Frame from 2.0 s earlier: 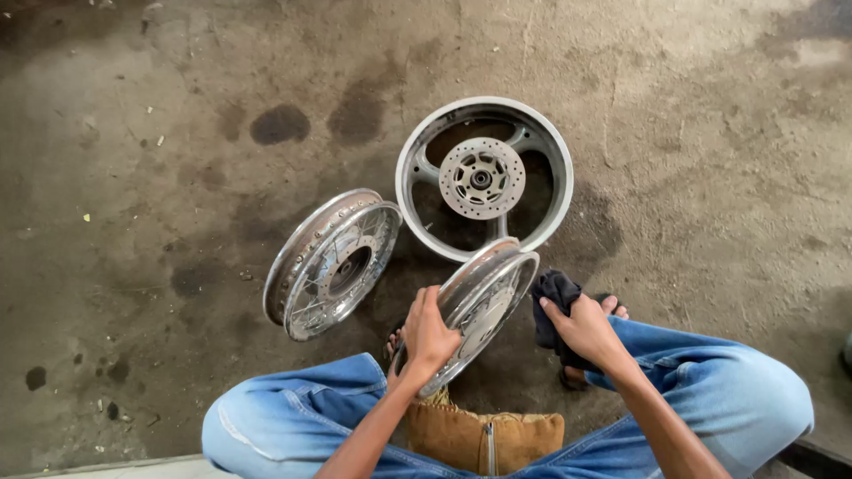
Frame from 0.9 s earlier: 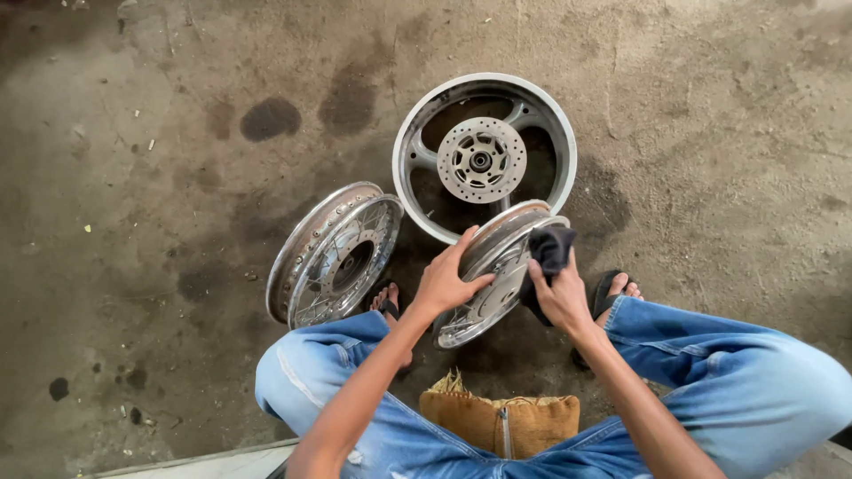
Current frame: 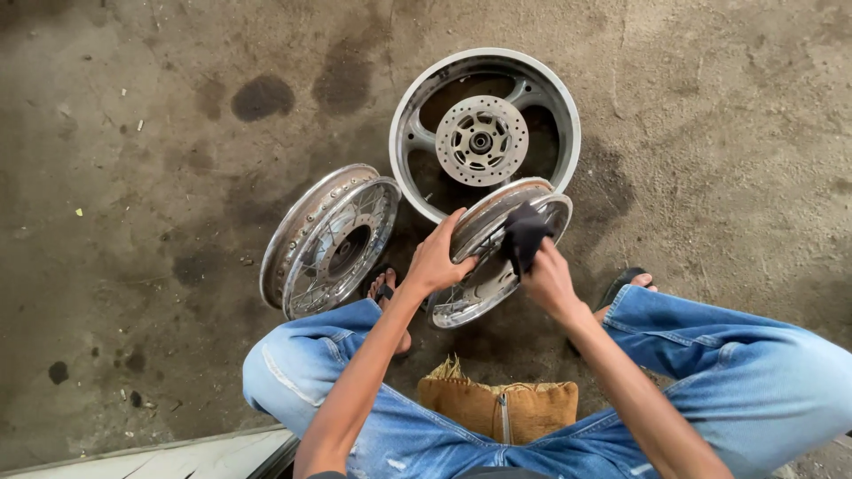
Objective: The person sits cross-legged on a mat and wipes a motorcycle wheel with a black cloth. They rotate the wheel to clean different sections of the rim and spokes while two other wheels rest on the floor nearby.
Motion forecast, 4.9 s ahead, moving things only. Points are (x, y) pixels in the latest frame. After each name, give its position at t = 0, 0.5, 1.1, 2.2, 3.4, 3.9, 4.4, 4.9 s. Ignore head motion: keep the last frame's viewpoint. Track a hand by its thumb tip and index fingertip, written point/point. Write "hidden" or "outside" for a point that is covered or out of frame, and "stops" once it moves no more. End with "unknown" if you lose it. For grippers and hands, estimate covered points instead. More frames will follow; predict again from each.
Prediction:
chrome spoked motorcycle wheel: (499, 254) (499, 254) (503, 254) (500, 251) (499, 256) (509, 255) (517, 265) (508, 267)
black cloth: (524, 236) (499, 254) (497, 254) (521, 235) (516, 239) (543, 255) (489, 259) (500, 243)
left hand: (475, 260)/(463, 210) (473, 264)/(466, 211) (470, 265)/(463, 220) (468, 268)/(456, 228) (464, 257)/(459, 221) (501, 268)/(489, 240) (474, 269)/(463, 227) (465, 274)/(456, 239)
right hand: (513, 259)/(521, 255) (498, 296)/(485, 264) (493, 273)/(477, 257) (508, 272)/(502, 248) (498, 280)/(491, 254) (503, 290)/(503, 271) (492, 294)/(479, 265) (485, 293)/(473, 262)

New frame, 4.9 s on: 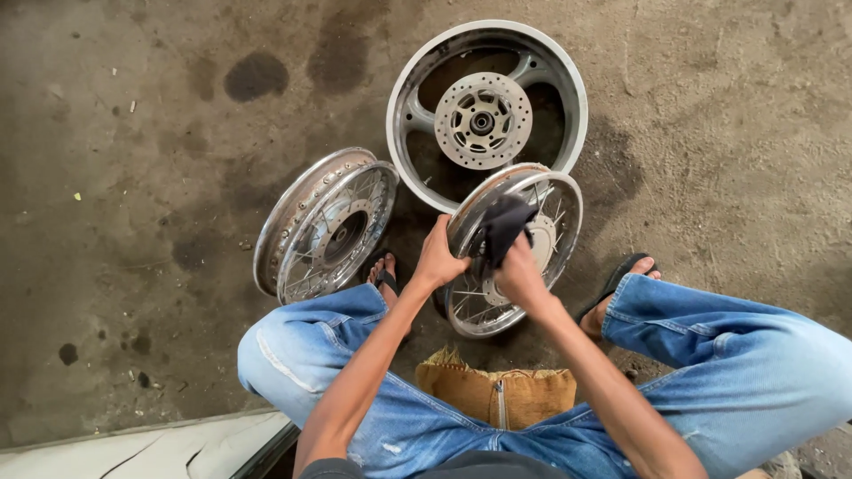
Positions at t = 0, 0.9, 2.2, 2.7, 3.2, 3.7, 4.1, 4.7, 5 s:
chrome spoked motorcycle wheel: (513, 251) (526, 252) (525, 255) (520, 252) (512, 233) (503, 232) stops
black cloth: (506, 226) (489, 239) (503, 237) (523, 224) (541, 215) (497, 216) (527, 193) (489, 219) (495, 218)
left hand: (468, 259)/(459, 222) (489, 260)/(479, 226) (477, 262)/(480, 219) (467, 255)/(472, 215) (471, 239)/(485, 191) (460, 240)/(456, 193) (476, 244)/(467, 202) (480, 242)/(470, 193) (459, 239)/(461, 195)
right hand: (490, 278)/(477, 246) (495, 267)/(479, 246) (506, 270)/(494, 245) (511, 263)/(504, 226) (527, 258)/(520, 229) (501, 257)/(488, 223) (517, 237)/(508, 202) (496, 254)/(481, 231) (493, 251)/(483, 219)

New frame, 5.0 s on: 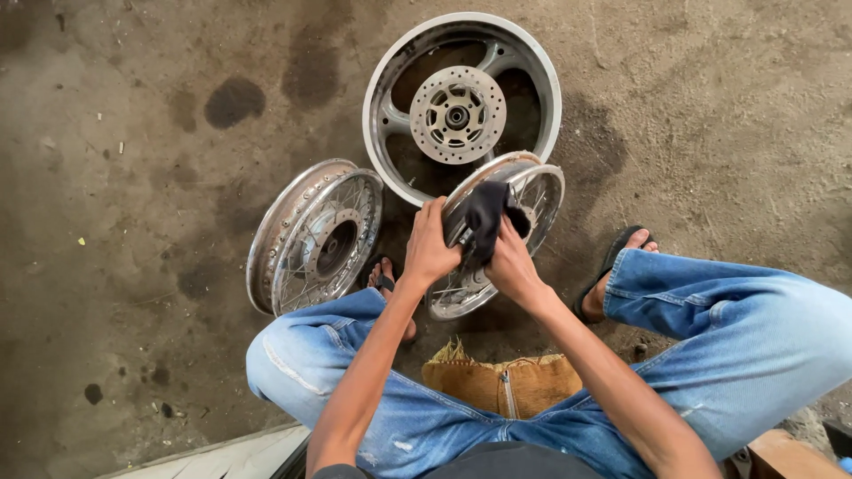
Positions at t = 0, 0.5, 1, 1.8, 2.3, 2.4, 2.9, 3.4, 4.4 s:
black cloth: (487, 220) (471, 241) (477, 228) (487, 221) (483, 225) (465, 239) (492, 212) (519, 195) (533, 209)
left hand: (454, 246)/(450, 201) (453, 253)/(444, 197) (449, 249)/(443, 199) (449, 254)/(442, 199) (455, 246)/(442, 213) (449, 246)/(438, 212) (442, 246)/(436, 213) (452, 254)/(445, 221) (476, 249)/(462, 216)
right hand: (491, 253)/(476, 223) (473, 284)/(454, 251) (478, 269)/(462, 239) (478, 257)/(464, 229) (470, 257)/(462, 239) (481, 275)/(457, 240) (489, 253)/(479, 219) (513, 227)/(503, 191) (527, 240)/(528, 200)

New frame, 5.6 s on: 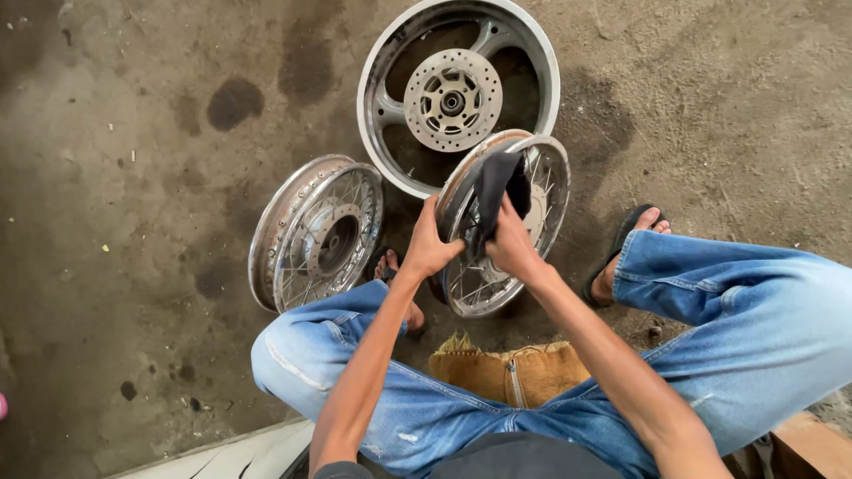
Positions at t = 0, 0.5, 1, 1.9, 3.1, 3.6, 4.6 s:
black cloth: (501, 194) (501, 201) (479, 227) (480, 226) (504, 200) (492, 223) (530, 177)
right hand: (490, 241)/(484, 192) (496, 254)/(481, 206) (491, 264)/(473, 228) (507, 268)/(469, 229) (504, 236)/(490, 201) (501, 261)/(483, 228) (531, 212)/(515, 165)

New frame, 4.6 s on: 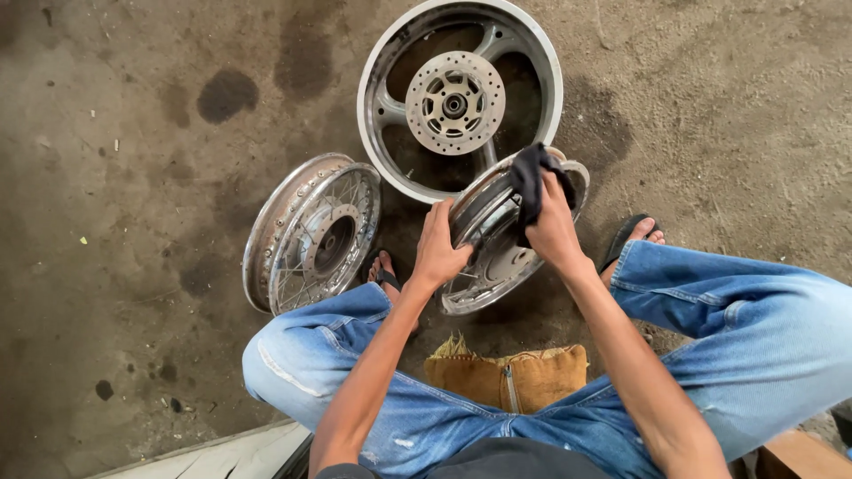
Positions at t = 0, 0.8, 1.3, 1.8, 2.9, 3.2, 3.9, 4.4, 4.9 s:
black cloth: (537, 184) (496, 216) (527, 193) (524, 194) (513, 200) (484, 217) (508, 229) (494, 225) (520, 207)
right hand: (536, 218)/(522, 171) (500, 253)/(486, 214) (513, 245)/(512, 197) (514, 245)/(504, 200) (521, 241)/(508, 196) (506, 247)/(476, 222) (497, 268)/(485, 234) (499, 266)/(484, 214) (493, 252)/(494, 221)

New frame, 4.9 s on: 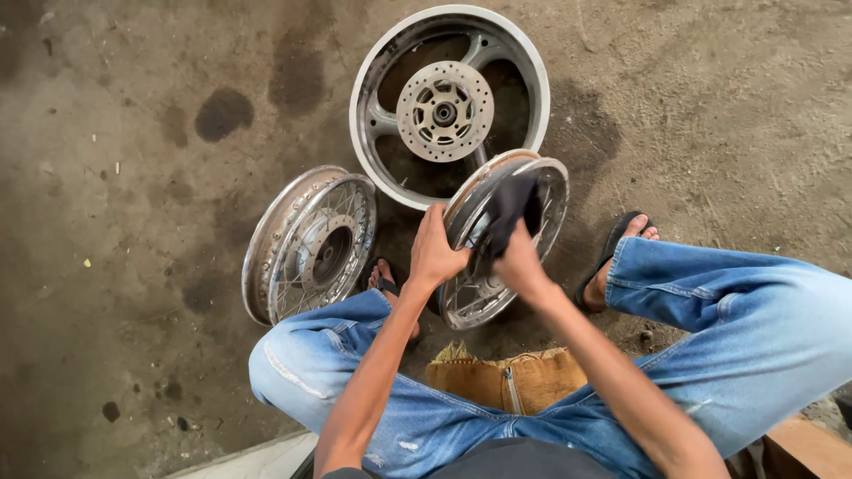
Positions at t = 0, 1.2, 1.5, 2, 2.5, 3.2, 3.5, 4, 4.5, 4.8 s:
chrome spoked motorcycle wheel: (503, 239) (513, 246) (503, 252) (549, 211) (533, 205) (510, 205) stops
black cloth: (514, 210) (524, 199) (536, 207) (566, 212) (498, 211) (491, 212) (483, 220) (484, 209) (500, 190) (481, 209)
left hand: (465, 248)/(453, 215) (495, 246)/(469, 217) (491, 245)/(482, 210) (519, 254)/(520, 215) (490, 244)/(480, 187) (466, 243)/(443, 190) (464, 243)/(441, 191) (460, 238)/(437, 190) (459, 233)/(436, 183) (457, 235)/(440, 183)
right hand: (489, 255)/(489, 225) (526, 227)/(507, 202) (538, 232)/(526, 209) (561, 227)/(561, 222) (489, 233)/(492, 222) (488, 263)/(482, 232) (484, 270)/(462, 245) (477, 253)/(476, 215) (498, 233)/(486, 196) (488, 242)/(469, 198)

